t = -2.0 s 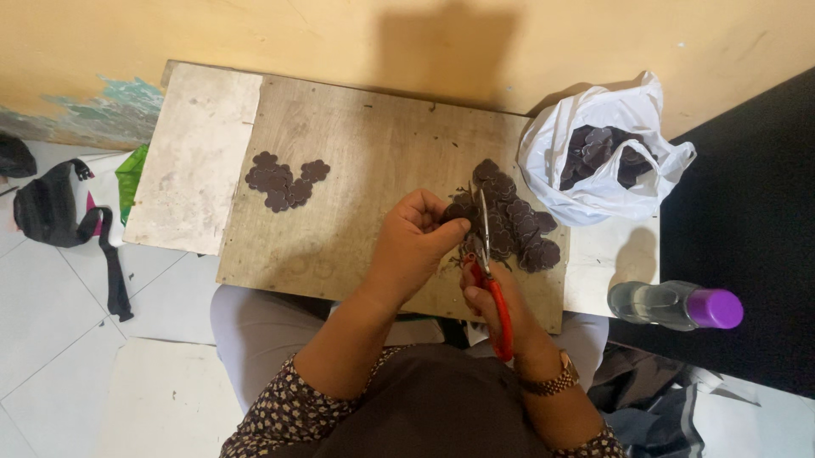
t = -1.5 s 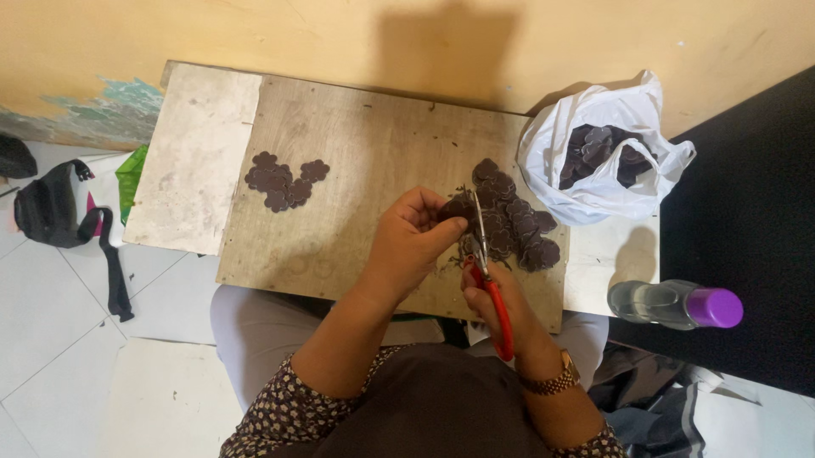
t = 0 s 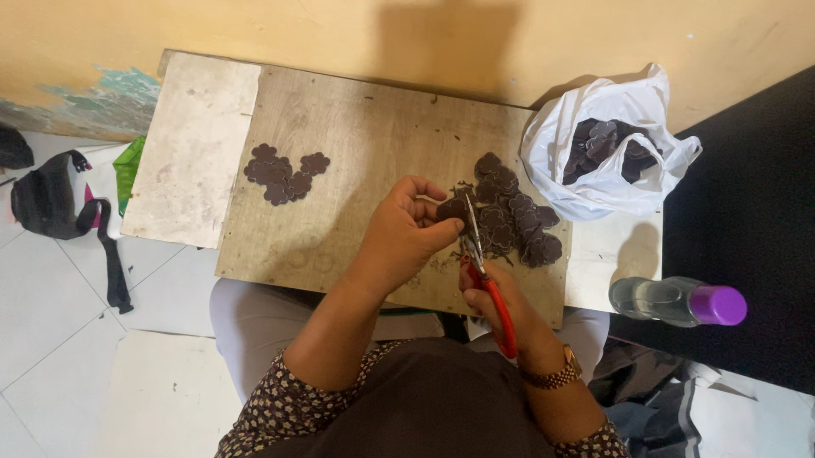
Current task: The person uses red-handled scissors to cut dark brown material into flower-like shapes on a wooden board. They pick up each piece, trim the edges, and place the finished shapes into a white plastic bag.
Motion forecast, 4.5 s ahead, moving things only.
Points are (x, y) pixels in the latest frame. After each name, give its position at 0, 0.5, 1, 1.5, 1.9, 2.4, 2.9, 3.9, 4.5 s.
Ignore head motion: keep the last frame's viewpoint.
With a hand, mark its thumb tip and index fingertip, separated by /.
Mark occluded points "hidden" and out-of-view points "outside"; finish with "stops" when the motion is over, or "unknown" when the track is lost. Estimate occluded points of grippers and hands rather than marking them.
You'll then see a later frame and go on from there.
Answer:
dark brown flower-shaped piece: (452, 214) (452, 213) (463, 222) (472, 227) (473, 228) (475, 231) (472, 232) stops
left hand: (458, 224)/(444, 198) (458, 223)/(443, 199) (466, 231)/(456, 211) (473, 235)/(472, 227) (472, 233)/(472, 228) (475, 237)/(474, 231) (471, 237)/(470, 232) (477, 243)/(475, 238) (471, 237)/(469, 234)

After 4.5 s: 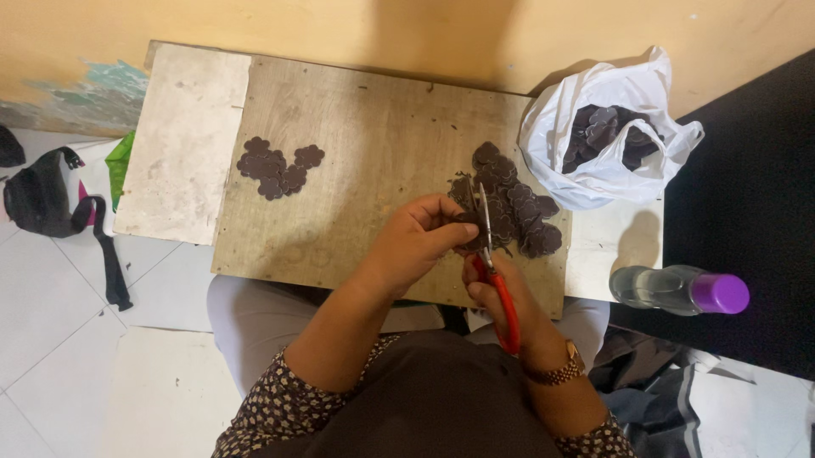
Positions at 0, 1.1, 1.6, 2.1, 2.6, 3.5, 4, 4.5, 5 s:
red-handled scissors: (488, 267) (482, 266) (481, 267) (481, 268) (483, 264) (476, 273) (482, 260) (481, 254) (477, 251)
dark brown flower-shaped piece: (467, 229) (457, 227) (450, 224) (447, 222) (446, 215) (442, 220) (453, 199) (454, 196) (446, 193)
left hand: (469, 228)/(467, 225) (456, 215)/(466, 216) (453, 220)/(455, 220) (453, 221)/(457, 221) (456, 226)/(458, 217) (448, 229)/(445, 229) (456, 210)/(455, 198) (457, 206)/(457, 193) (448, 203)/(444, 178)
right hand: (470, 288)/(474, 284) (467, 292)/(464, 283) (462, 291)/(462, 286) (464, 285)/(470, 289) (464, 286)/(463, 283) (458, 295)/(467, 289) (461, 282)/(460, 272) (461, 275)/(463, 270) (458, 276)/(456, 265)

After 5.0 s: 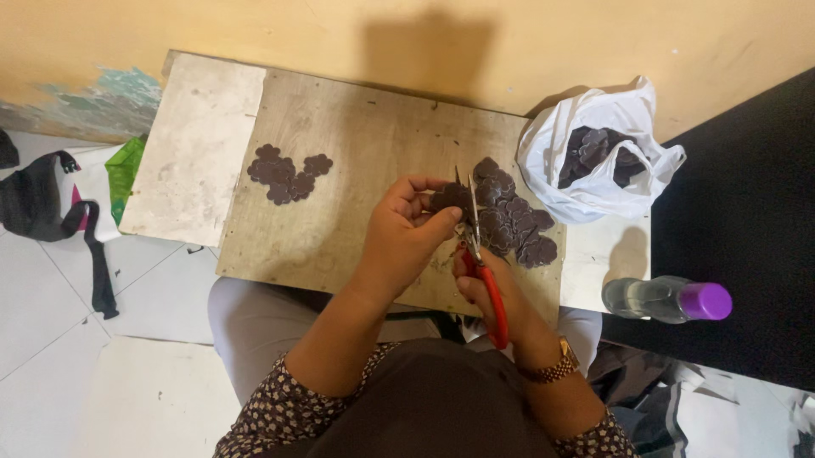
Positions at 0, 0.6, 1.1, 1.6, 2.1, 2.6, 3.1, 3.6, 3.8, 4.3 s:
red-handled scissors: (478, 260) (477, 260) (473, 266) (474, 266) (470, 268) stops
dark brown flower-shaped piece: (451, 201) (450, 205) (443, 210) (447, 210) (438, 211) (434, 217) (434, 217) (435, 216) (433, 220) (439, 222)
left hand: (453, 210)/(449, 188) (453, 217)/(445, 192) (445, 223)/(433, 192) (450, 222)/(435, 194) (443, 223)/(428, 193) (441, 233)/(425, 198) stops
right hand: (459, 283)/(457, 273) (460, 289)/(456, 277) (456, 292)/(460, 289) (458, 297)/(460, 285) (457, 294)/(464, 289) (451, 300)/(454, 291) (453, 301)/(455, 290) (453, 299)/(455, 291) (450, 303)/(453, 288) (457, 304)/(452, 295)

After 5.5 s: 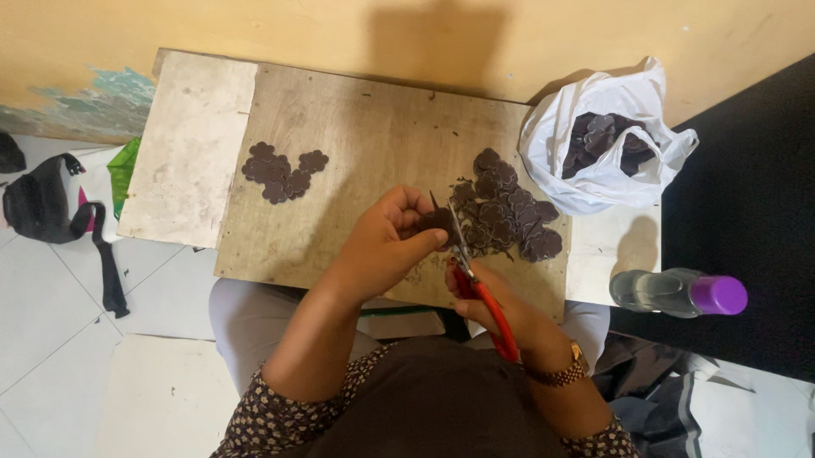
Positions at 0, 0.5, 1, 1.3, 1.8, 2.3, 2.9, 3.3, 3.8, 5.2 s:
left hand: (440, 235)/(433, 215) (444, 230)/(442, 213) (439, 229)/(433, 212) (435, 236)/(429, 216) (451, 242)/(451, 236) (447, 236)/(440, 230) (442, 235)/(434, 221) (443, 231)/(430, 210) (453, 236)/(449, 225) (451, 232)/(448, 227)

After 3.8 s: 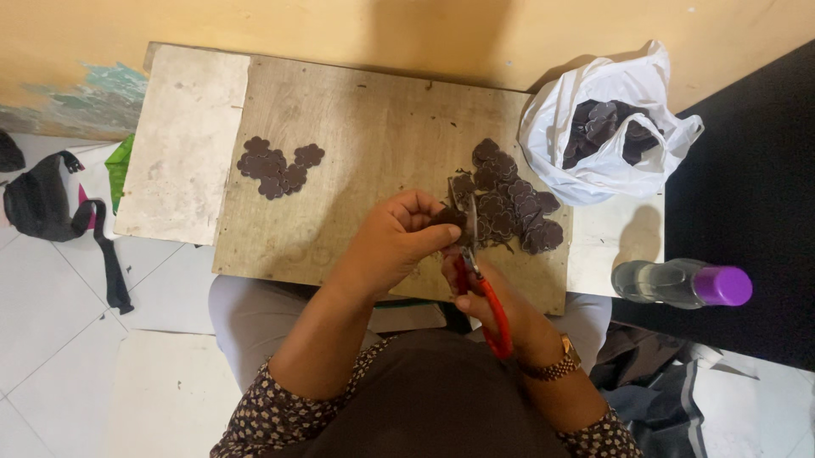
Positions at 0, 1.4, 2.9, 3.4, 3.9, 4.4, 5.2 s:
red-handled scissors: (474, 271) (473, 268) (474, 270) (476, 266) (477, 262) (475, 263) (504, 230)
dark brown flower-shaped piece: (448, 223) (447, 220) (453, 227) (451, 224) (458, 221) (449, 223) (490, 165)
left hand: (451, 230)/(447, 218) (449, 225)/(447, 221) (455, 229)/(455, 222) (456, 223)/(458, 218) (462, 217)/(463, 216) (450, 221)/(453, 213) (485, 169)/(484, 157)
right hand: (457, 303)/(447, 279) (457, 299)/(458, 282) (461, 303)/(447, 279) (458, 296)/(455, 283) (459, 284)/(455, 271) (459, 287)/(462, 285) (472, 256)/(473, 255)

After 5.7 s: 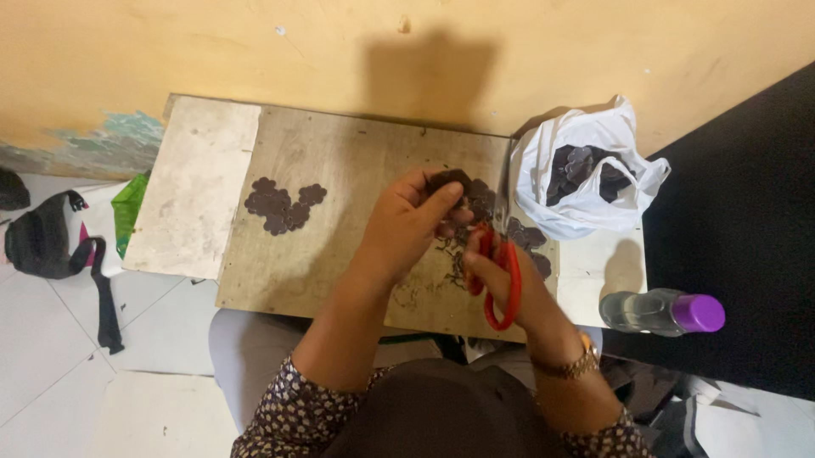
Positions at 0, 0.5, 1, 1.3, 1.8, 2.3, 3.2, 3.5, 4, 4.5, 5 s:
red-handled scissors: (498, 232) (498, 183) (474, 257) (472, 266) (470, 264) (474, 264) (474, 260) (473, 261) (469, 261) (469, 262) (465, 269)
dark brown flower-shaped piece: (450, 184) (452, 151) (446, 208) (438, 204) (439, 205) (447, 206) (448, 205) (444, 205) (436, 207) (435, 207) (430, 210)
left hand: (455, 189)/(460, 187) (455, 164)/(462, 154) (447, 215)/(450, 211) (441, 208)/(441, 203) (445, 210)/(439, 205) (451, 211)/(442, 210) (453, 211)/(446, 208) (449, 212)/(443, 209) (442, 214)/(439, 210) (441, 214)/(435, 200) (438, 223)/(421, 188)
right hand: (468, 255)/(470, 263) (473, 201)/(470, 205) (455, 277)/(446, 272) (459, 289)/(445, 278) (460, 282)/(443, 277) (467, 284)/(443, 279) (467, 273)/(446, 277) (465, 272)/(447, 281) (461, 276)/(453, 287) (460, 274)/(453, 287) (455, 287)/(450, 291)

